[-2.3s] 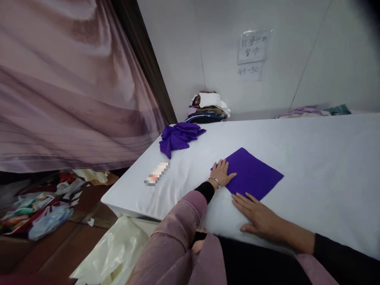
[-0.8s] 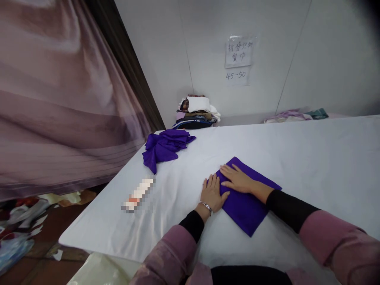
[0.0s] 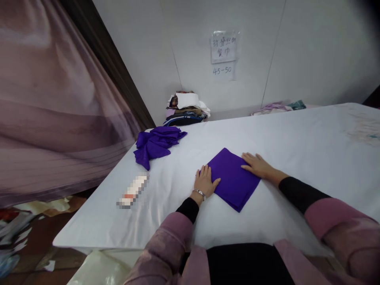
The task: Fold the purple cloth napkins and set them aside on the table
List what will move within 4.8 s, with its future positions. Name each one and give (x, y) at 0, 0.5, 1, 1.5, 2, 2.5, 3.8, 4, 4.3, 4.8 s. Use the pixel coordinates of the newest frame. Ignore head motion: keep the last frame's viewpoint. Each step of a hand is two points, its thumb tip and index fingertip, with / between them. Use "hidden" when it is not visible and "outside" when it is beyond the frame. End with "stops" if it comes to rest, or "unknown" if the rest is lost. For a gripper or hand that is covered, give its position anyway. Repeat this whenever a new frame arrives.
left hand: (220, 178)/(210, 168) (223, 181)/(217, 168) (241, 211)/(240, 194) (232, 206)/(232, 188) (203, 182)/(202, 173) (200, 183)/(202, 173) (200, 179)/(204, 173) (212, 185)/(210, 175) stops
right hand: (241, 167)/(239, 157) (269, 162)/(264, 158) (271, 171)/(264, 165) (253, 186)/(244, 175) (220, 219)/(209, 196) (250, 218)/(237, 201) (242, 212)/(243, 218) (238, 215)/(239, 215) (218, 202)/(214, 184) (253, 179)/(247, 173)

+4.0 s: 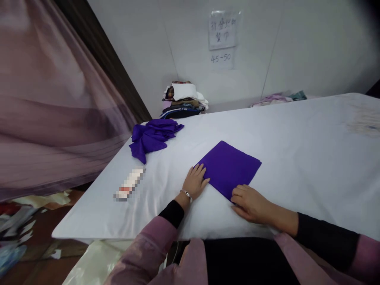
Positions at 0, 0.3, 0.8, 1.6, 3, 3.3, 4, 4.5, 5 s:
left hand: (208, 178)/(206, 168) (208, 180)/(207, 169) (208, 179)/(206, 168) (208, 179)/(207, 168) (222, 178)/(219, 166) stops
right hand: (233, 206)/(234, 206) (214, 194)/(209, 177) (249, 171)/(243, 165) (258, 158)/(260, 161) (221, 169)/(224, 157) (247, 174)/(251, 160) (208, 163)/(205, 154) (221, 146)/(223, 140) (208, 161)/(205, 154)

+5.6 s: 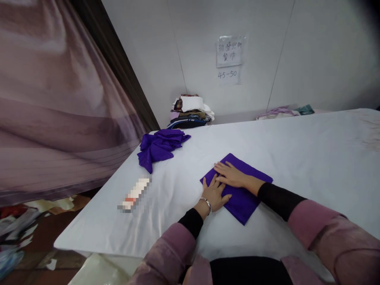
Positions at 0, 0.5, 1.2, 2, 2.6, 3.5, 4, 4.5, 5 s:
purple cloth napkin: (237, 188) (237, 188) (237, 188) (248, 195) (251, 197) (244, 192) (234, 186) (234, 180) (233, 178)
right hand: (217, 179)/(213, 168) (240, 159)/(239, 155) (260, 176)/(264, 177) (277, 195)/(271, 180) (277, 214)/(275, 213) (266, 224)/(253, 214) (246, 181)/(248, 186) (234, 165)/(234, 166) (235, 164)/(235, 165)

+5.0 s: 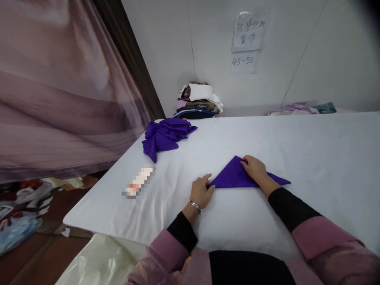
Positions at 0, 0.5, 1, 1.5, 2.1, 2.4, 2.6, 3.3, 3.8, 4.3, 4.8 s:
left hand: (212, 186)/(213, 175) (202, 187)/(205, 179) (208, 190)/(210, 188) (203, 189)/(208, 187) (244, 174)/(240, 162) stops
right hand: (242, 161)/(243, 162) (242, 161)/(243, 161) (242, 161)/(243, 161) (241, 161)/(242, 161) (241, 161)/(242, 161) (243, 160)/(243, 157) (249, 161)/(250, 155) (287, 163)/(286, 162) (242, 177)/(241, 163) (270, 184)/(268, 169) (242, 175)/(241, 161)

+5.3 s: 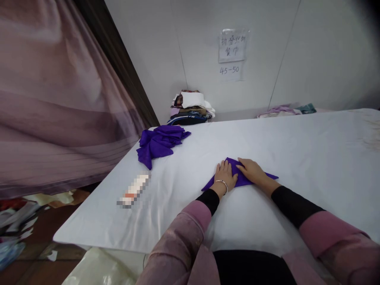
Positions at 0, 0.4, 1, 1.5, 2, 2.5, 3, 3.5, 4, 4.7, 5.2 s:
left hand: (237, 174)/(230, 164) (238, 174)/(232, 163) (239, 175)/(233, 165) (226, 179)/(225, 168) (203, 192)/(202, 188) (203, 191)/(204, 192) (196, 188)/(201, 186) (233, 183)/(224, 169) (236, 178)/(228, 166) (240, 176)/(234, 165) (241, 177)/(234, 165)
right hand: (237, 165)/(236, 160) (237, 161)/(235, 163) (234, 162)/(231, 159) (225, 172)/(222, 162) (224, 175)/(222, 164) (224, 175)/(222, 164) (223, 175)/(221, 163) (227, 169)/(223, 161) (253, 169)/(250, 161) (271, 176)/(267, 168) (261, 177)/(256, 168)

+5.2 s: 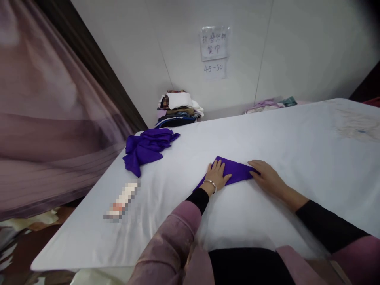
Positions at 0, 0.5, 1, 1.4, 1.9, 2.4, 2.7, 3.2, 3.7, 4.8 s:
purple cloth napkin: (226, 171) (226, 171) (226, 171) (226, 171) (226, 174) (230, 182) (233, 184) (240, 182) stops
right hand: (250, 173)/(245, 164) (235, 187)/(233, 170) (255, 187)/(252, 171) (236, 187)/(234, 170) (226, 187)/(224, 173) (237, 210)/(225, 193) (238, 207)/(227, 196) (243, 185)/(239, 183) (245, 173)/(243, 169) (246, 164)/(250, 169)

